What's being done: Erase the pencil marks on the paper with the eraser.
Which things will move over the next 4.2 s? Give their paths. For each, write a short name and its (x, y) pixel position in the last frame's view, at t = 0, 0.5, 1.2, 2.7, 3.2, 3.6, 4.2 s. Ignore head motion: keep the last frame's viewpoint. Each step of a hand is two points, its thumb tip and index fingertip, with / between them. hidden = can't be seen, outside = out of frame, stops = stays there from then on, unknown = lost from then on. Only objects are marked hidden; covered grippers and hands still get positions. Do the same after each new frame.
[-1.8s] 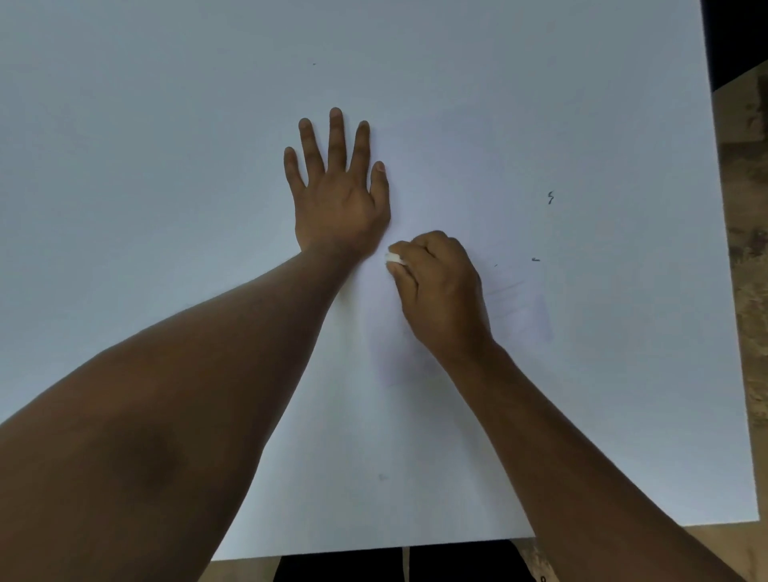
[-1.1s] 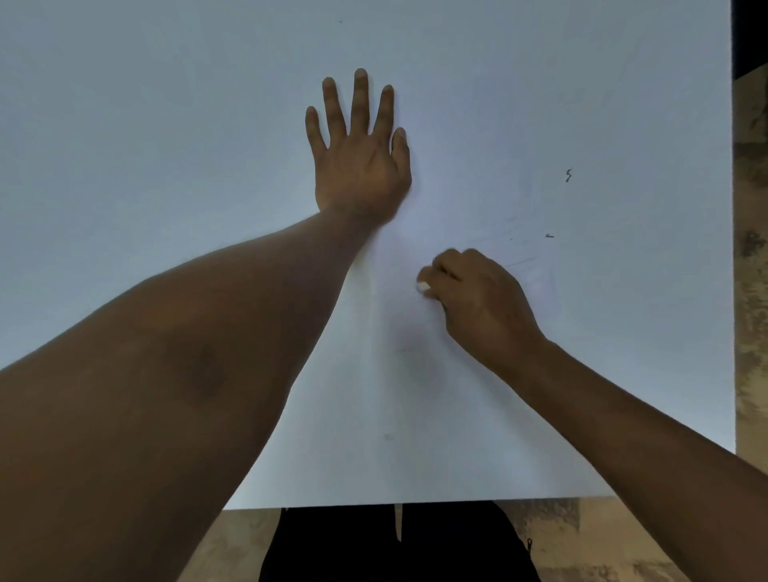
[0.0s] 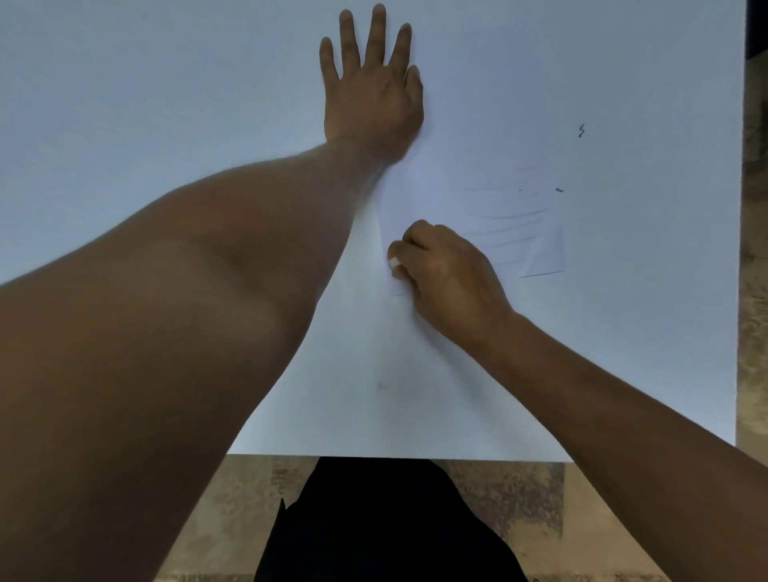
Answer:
small white eraser: (394, 263) (400, 249) (441, 214) (448, 245) (462, 265) (444, 232) (447, 217)
left hand: (406, 74)/(394, 29) (406, 58)/(392, 12) (412, 149)/(405, 102) (418, 158)/(406, 108) stops
right hand: (412, 266)/(406, 266) (416, 257)/(404, 255) (444, 211)/(433, 216) (450, 239)/(448, 245) (472, 266)/(462, 270) (454, 228)/(454, 239) (467, 217)/(457, 223)

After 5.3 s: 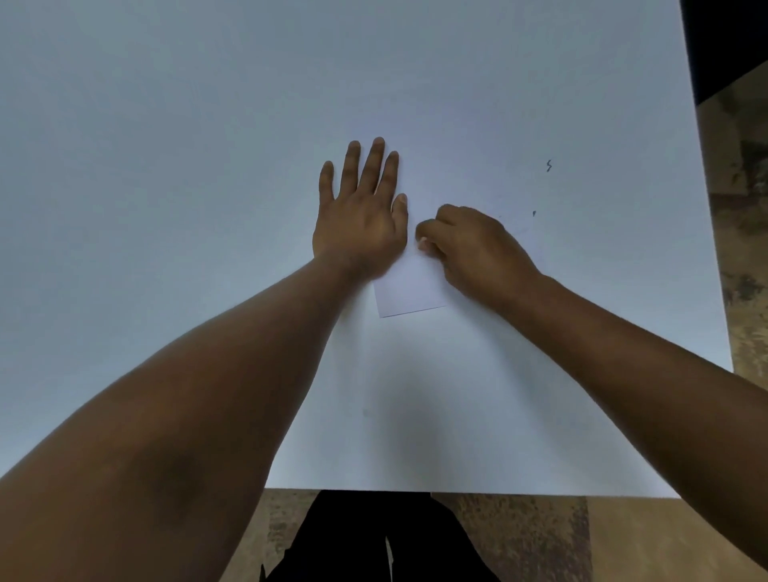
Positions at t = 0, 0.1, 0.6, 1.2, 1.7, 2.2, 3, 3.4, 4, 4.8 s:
small white eraser: (424, 245) (450, 259) (445, 252) (444, 208) (524, 194) (497, 193) (536, 195) (472, 205) (442, 205) (545, 207)
right hand: (429, 241)/(429, 246) (462, 252)/(456, 254) (463, 252)/(450, 249) (437, 205)/(434, 205) (524, 195)/(520, 206) (500, 195)/(497, 199) (542, 197)/(535, 203) (479, 211)/(474, 209) (450, 205)/(451, 215) (544, 208)/(540, 219)

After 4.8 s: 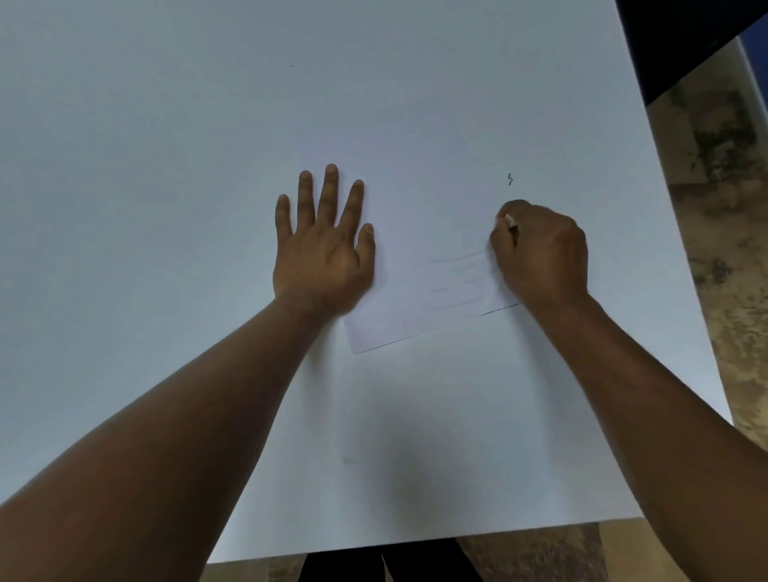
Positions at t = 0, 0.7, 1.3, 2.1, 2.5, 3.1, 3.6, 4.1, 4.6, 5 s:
small white eraser: (510, 222) (506, 231) (507, 240) (381, 282) (501, 256) (408, 290) (498, 265) (514, 269) (530, 242) (498, 247)
left hand: (364, 225)/(352, 179) (364, 226)/(351, 179) (364, 226)/(351, 178) (364, 227)/(349, 178) (361, 225)/(350, 181) (369, 243)/(359, 198) (371, 245)/(360, 200) stops
right hand: (510, 223)/(508, 234) (516, 233)/(514, 247) (509, 240)/(504, 248) (387, 276)/(387, 285) (500, 254)/(492, 263) (407, 287)/(404, 287) (498, 263)/(490, 270) (519, 267)/(515, 279) (538, 247)/(531, 256) (496, 243)/(489, 241)

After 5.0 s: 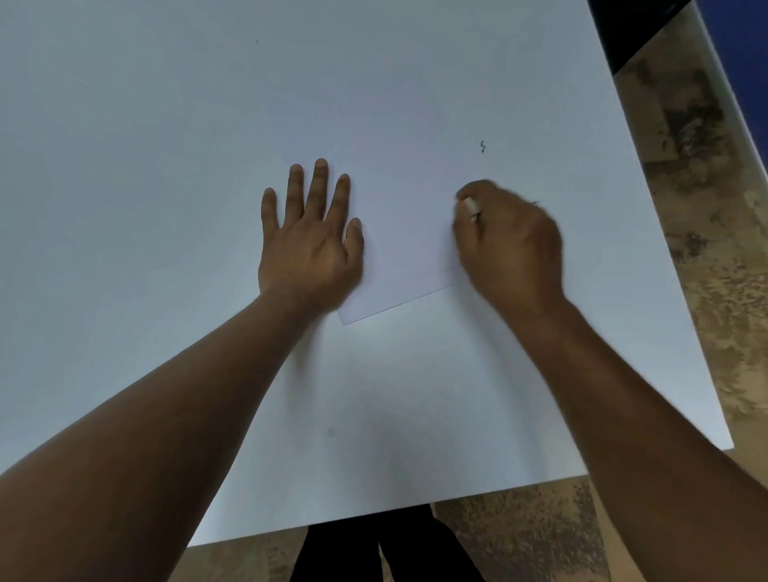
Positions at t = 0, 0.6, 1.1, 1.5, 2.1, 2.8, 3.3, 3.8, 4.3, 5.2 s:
small white eraser: (472, 208) (537, 187) (552, 155) (489, 196) (495, 251) (454, 249) (503, 224) (521, 184) (472, 180) (459, 177)
right hand: (469, 202)/(463, 204) (517, 195)/(512, 190) (531, 154)/(525, 152) (485, 201)/(476, 193) (501, 252)/(492, 255) (456, 250)/(446, 242) (507, 224)/(496, 221) (528, 184)/(520, 189) (476, 178)/(473, 184) (451, 180)/(441, 182)

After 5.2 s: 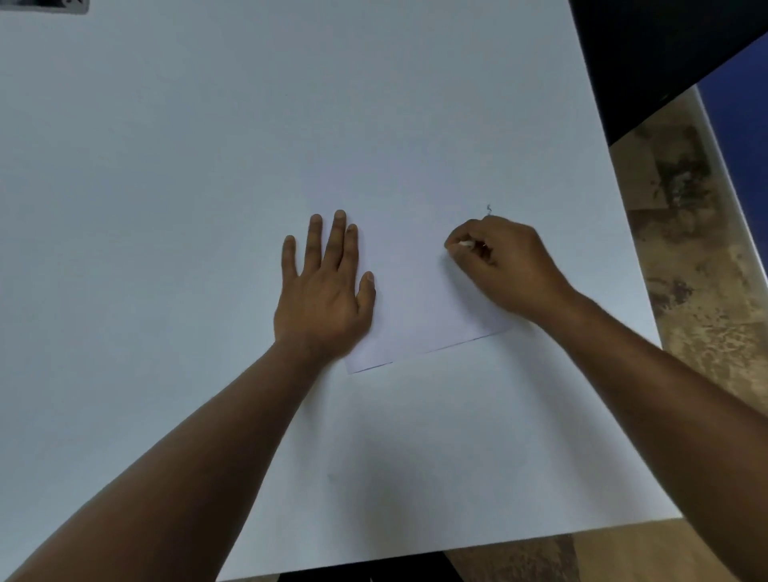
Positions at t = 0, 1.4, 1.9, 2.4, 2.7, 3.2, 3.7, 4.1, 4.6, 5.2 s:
small white eraser: (467, 244) (365, 219) (354, 183) (362, 161) (313, 198) (306, 192) (372, 184) (359, 194) (427, 166) (402, 186)
left hand: (365, 273)/(346, 223) (337, 275)/(323, 229) (340, 276)/(322, 231) (340, 277)/(322, 232) (341, 277)/(321, 231) (339, 277)/(321, 231) (340, 278)/(324, 233) (335, 203)/(329, 164) (333, 205)/(329, 164) (337, 205)/(337, 165)
right hand: (460, 246)/(450, 246) (365, 215)/(365, 221) (353, 181)/(359, 183) (365, 159)/(369, 161) (314, 195)/(318, 194) (306, 192)/(314, 194) (364, 182)/(371, 186) (351, 189)/(356, 192) (429, 160)/(427, 173) (395, 180)/(394, 185)

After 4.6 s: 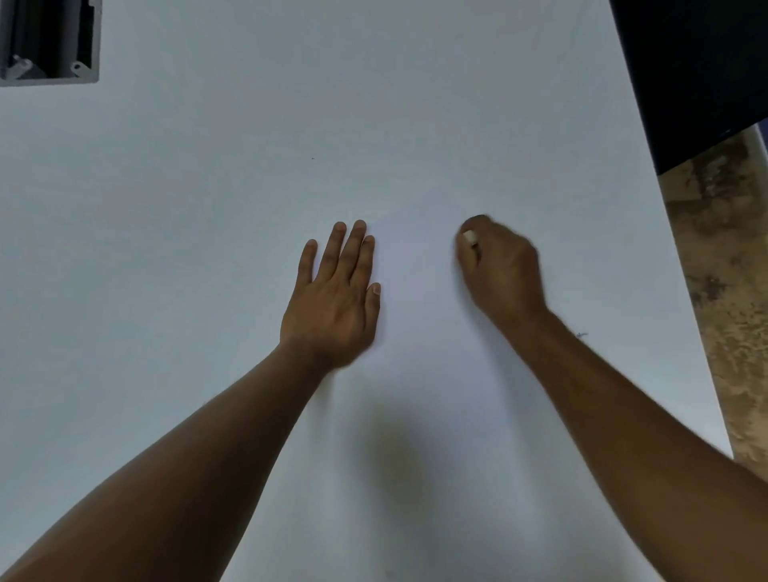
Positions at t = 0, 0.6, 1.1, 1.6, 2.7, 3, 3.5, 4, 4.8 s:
small white eraser: (469, 238) (444, 264) (474, 241) (461, 214) (511, 262) (412, 330) (469, 352) (473, 356) (431, 381)
left hand: (371, 282)/(363, 235) (375, 285)/(372, 237) (375, 283)/(370, 235) (374, 284)/(365, 234) (382, 289)/(368, 237) (386, 289)/(368, 236) (381, 286)/(363, 232) (414, 322)/(392, 277) (415, 315)/(407, 272)
right hand: (472, 233)/(469, 242) (438, 262)/(435, 261) (480, 239)/(473, 246) (467, 217)/(463, 220) (520, 261)/(519, 275) (420, 325)/(417, 323) (469, 351)/(465, 337) (482, 359)/(475, 354) (464, 385)/(449, 383)

